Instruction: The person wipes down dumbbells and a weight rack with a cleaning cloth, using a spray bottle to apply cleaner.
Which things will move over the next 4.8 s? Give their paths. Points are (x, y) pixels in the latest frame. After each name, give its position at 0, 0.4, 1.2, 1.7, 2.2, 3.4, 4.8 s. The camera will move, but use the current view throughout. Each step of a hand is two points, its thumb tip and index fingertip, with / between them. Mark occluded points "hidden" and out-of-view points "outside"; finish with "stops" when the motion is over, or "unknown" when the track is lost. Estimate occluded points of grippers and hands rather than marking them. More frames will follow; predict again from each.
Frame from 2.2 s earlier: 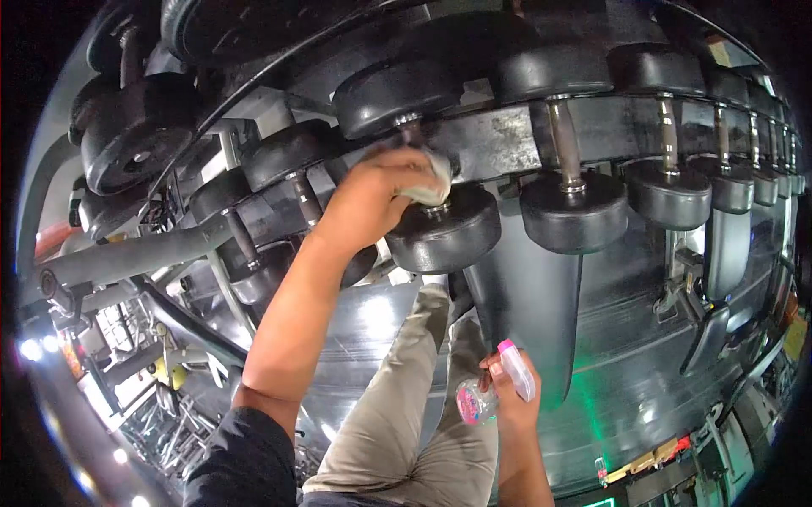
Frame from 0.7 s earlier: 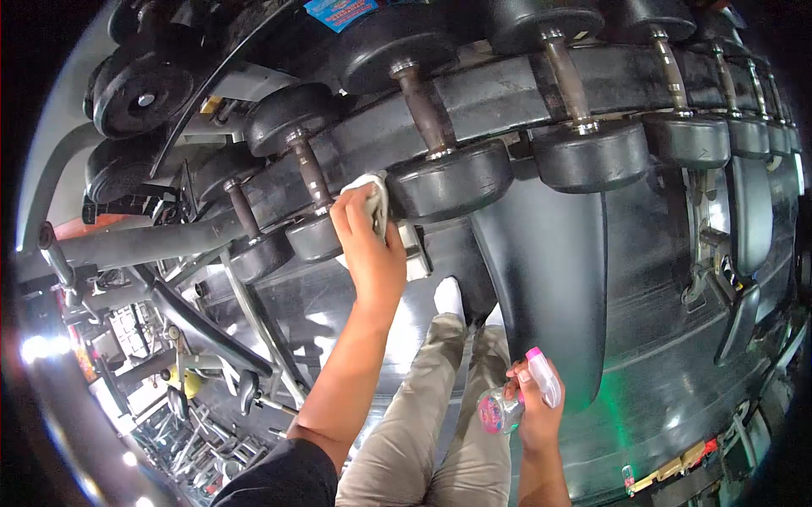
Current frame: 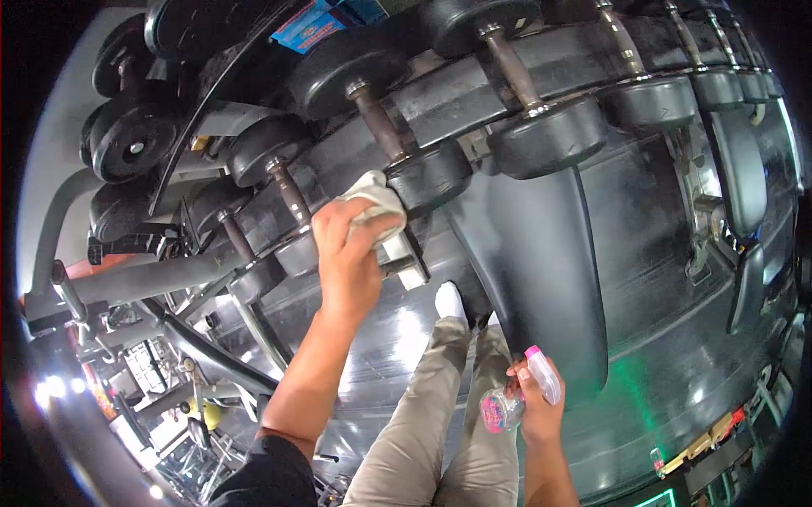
beige cleaning cloth: (377, 203) (462, 159) (365, 238) (369, 200) (365, 152) (290, 80) (283, 87)
clear spray bottle with pink nozzle: (515, 398) (518, 401) (520, 403) (500, 402) (491, 396) (506, 394) (513, 396)
left hand: (371, 241)/(397, 216) (467, 210)/(487, 197) (394, 276)/(394, 259) (369, 226)/(361, 203) (351, 179)/(367, 152) (288, 98)/(287, 65) (283, 94)/(294, 77)
right hand: (523, 369)/(519, 369) (526, 374)/(524, 372) (524, 378)/(523, 374) (505, 375)/(504, 371) (497, 368)/(498, 364) (513, 366)/(514, 361) (522, 368)/(520, 364)

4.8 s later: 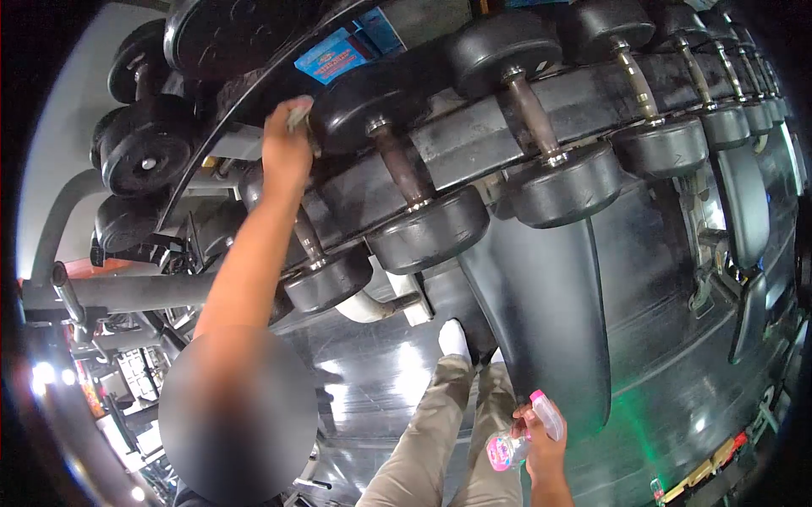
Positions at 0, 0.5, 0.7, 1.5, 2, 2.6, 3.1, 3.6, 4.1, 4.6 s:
beige cleaning cloth: (302, 118) (343, 60) (329, 71) (384, 437) outside hidden outside (548, 82) (550, 116) (569, 128)
clear spray bottle with pink nozzle: (519, 437) (504, 435) (511, 437) outside hidden hidden hidden (638, 497) (595, 395) (585, 401)
left hand: (302, 125)/(314, 108) (339, 73)/(354, 63) (332, 78)/(348, 71) (392, 440)/(371, 397) unknown
right hand: (529, 411)/(527, 407) (511, 409)/(510, 407) (518, 410)/(516, 408) outside unknown

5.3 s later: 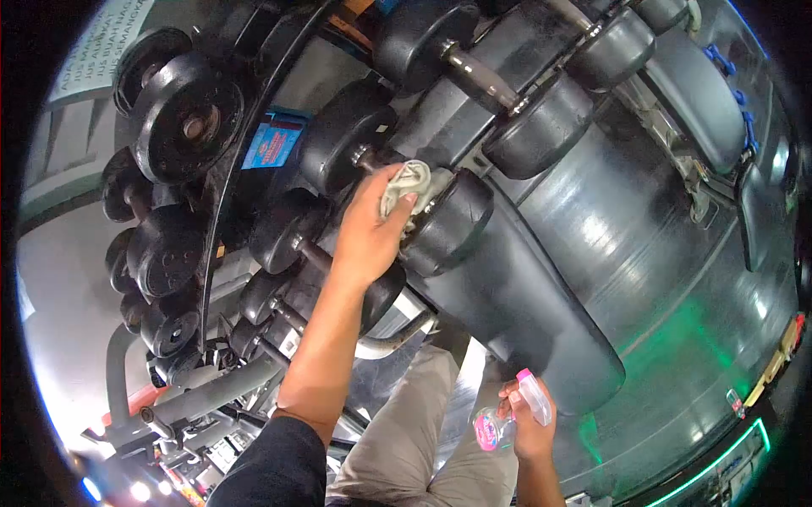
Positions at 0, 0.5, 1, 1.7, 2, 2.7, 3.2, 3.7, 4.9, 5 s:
beige cleaning cloth: (410, 189) (413, 203) (390, 233) (420, 190) (414, 217) (452, 239) (497, 188) (421, 267) (467, 261) (474, 233)
clear spray bottle with pink nozzle: (506, 417) (526, 435) (512, 430) (511, 428) (512, 429) (518, 430) (524, 432) (527, 431) stops
left hand: (411, 196)/(404, 172) (412, 218)/(405, 194) (389, 243)/(386, 219) (426, 200)/(412, 177) (410, 233)/(412, 207) (431, 265)/(464, 246) (468, 206)/(500, 179) (424, 268)/(408, 254) (443, 268)/(461, 246) (454, 235)/(468, 221)
right hand: (512, 394)/(512, 390) (534, 415)/(531, 410) (518, 410)/(517, 404) (516, 408)/(516, 399) (517, 408)/(516, 403) (524, 410)/(524, 401) (530, 411)/(530, 402) (535, 411)/(533, 406) (540, 405)/(538, 401) (538, 405)/(536, 400)

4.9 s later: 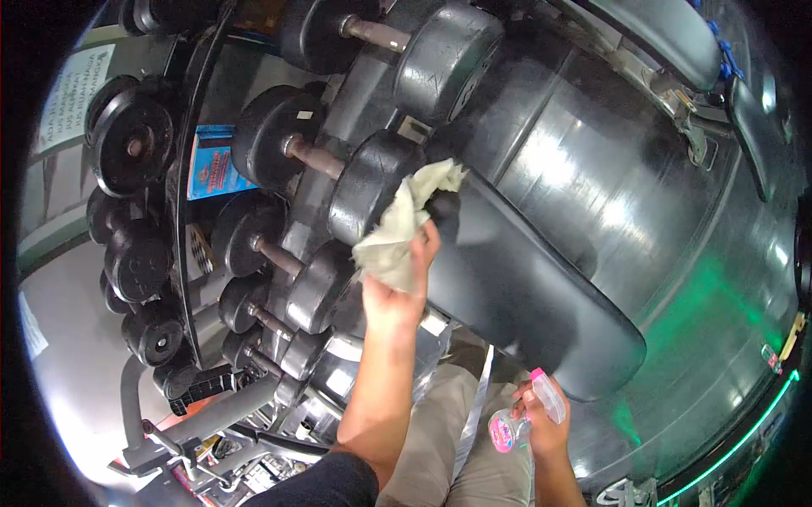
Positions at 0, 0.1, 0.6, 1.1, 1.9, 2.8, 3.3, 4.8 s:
beige cleaning cloth: (401, 226) (420, 200) (372, 294) (226, 134) (265, 92) (233, 143) (231, 161) (382, 87)
clear spray bottle with pink nozzle: (519, 418) (517, 418) (508, 419) (490, 411) (487, 407) (502, 414) (509, 410) (528, 417)
left hand: (375, 237)/(390, 210) (399, 206)/(410, 188) (331, 284)/(347, 264) (240, 138)/(227, 110) (276, 103)/(291, 71) (239, 133)/(255, 128) (230, 175)/(219, 149) (388, 70)/(385, 73)
right hand: (528, 393)/(527, 387) (526, 392)/(525, 387) (523, 389)/(523, 382) (498, 382)/(501, 379) (497, 378)/(502, 379) (511, 384)/(514, 380) (520, 382)/(521, 380) (544, 388)/(541, 382)

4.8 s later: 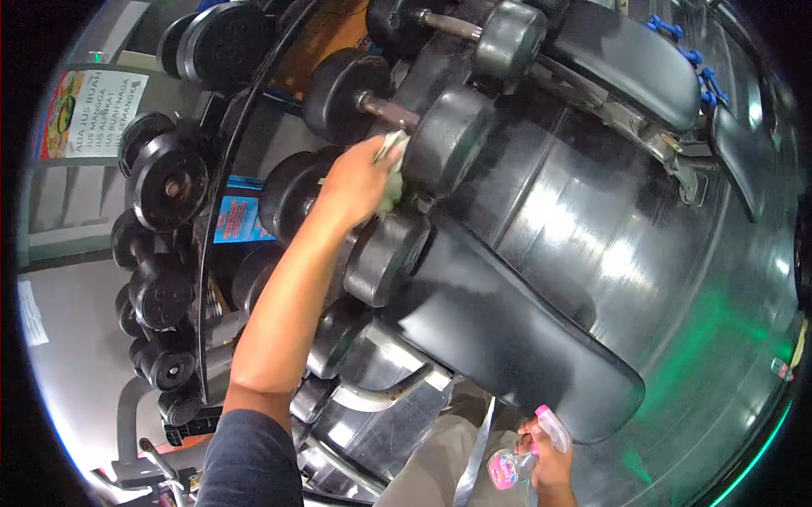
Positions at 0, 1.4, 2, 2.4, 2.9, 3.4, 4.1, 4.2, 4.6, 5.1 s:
beige cleaning cloth: (391, 165) (448, 122) (461, 179) (502, 132) (493, 134) (354, 83) (320, 75) (355, 52) (317, 94) (331, 77)
clear spray bottle with pink nozzle: (521, 455) (539, 456) (539, 457) (537, 455) (548, 455) (552, 451) (533, 439) (529, 438) (522, 436) (518, 430)
left hand: (396, 151)/(394, 151) (443, 181)/(461, 153) (475, 219)/(489, 192) (496, 189)/(494, 178) (510, 171)/(508, 164) (338, 146)/(358, 102) (321, 80)/(307, 65) (342, 62)/(346, 36) (320, 122)/(322, 96) (340, 35)/(333, 22)
right hand: (535, 428)/(534, 423) (555, 430)/(551, 430) (555, 432)/(551, 430) (555, 430)/(549, 430) (564, 430)/(557, 430) (569, 426)/(562, 426) (545, 413)/(543, 411) (543, 411)/(540, 407) (531, 411)/(530, 409) (528, 404)/(526, 402)

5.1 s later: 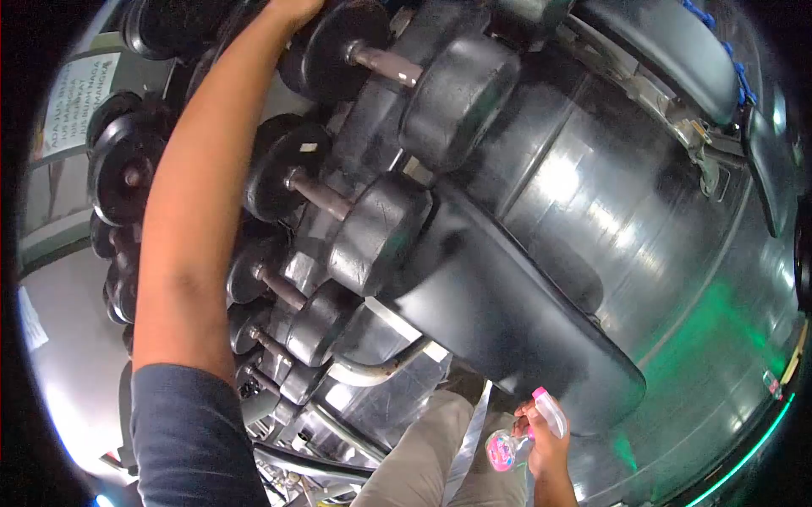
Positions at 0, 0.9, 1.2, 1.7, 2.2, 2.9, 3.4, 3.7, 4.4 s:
beige cleaning cloth: (310, 23) outside (353, 30) (338, 56) outside (327, 99) outside hidden hidden
clear spray bottle with pink nozzle: (518, 436) (529, 436) (532, 436) (548, 443) (524, 438) (532, 471) hidden hidden hidden
left hand: outside (376, 15)/(394, 2) (335, 78)/(355, 62) (307, 104)/(338, 75) outside (318, 85)/(299, 89) outside unknown
right hand: (531, 411)/(529, 405) (545, 411)/(541, 404) (550, 411)/(544, 407) (569, 418)/(561, 414) (545, 413)/(542, 406) (548, 446)/(547, 437) unknown

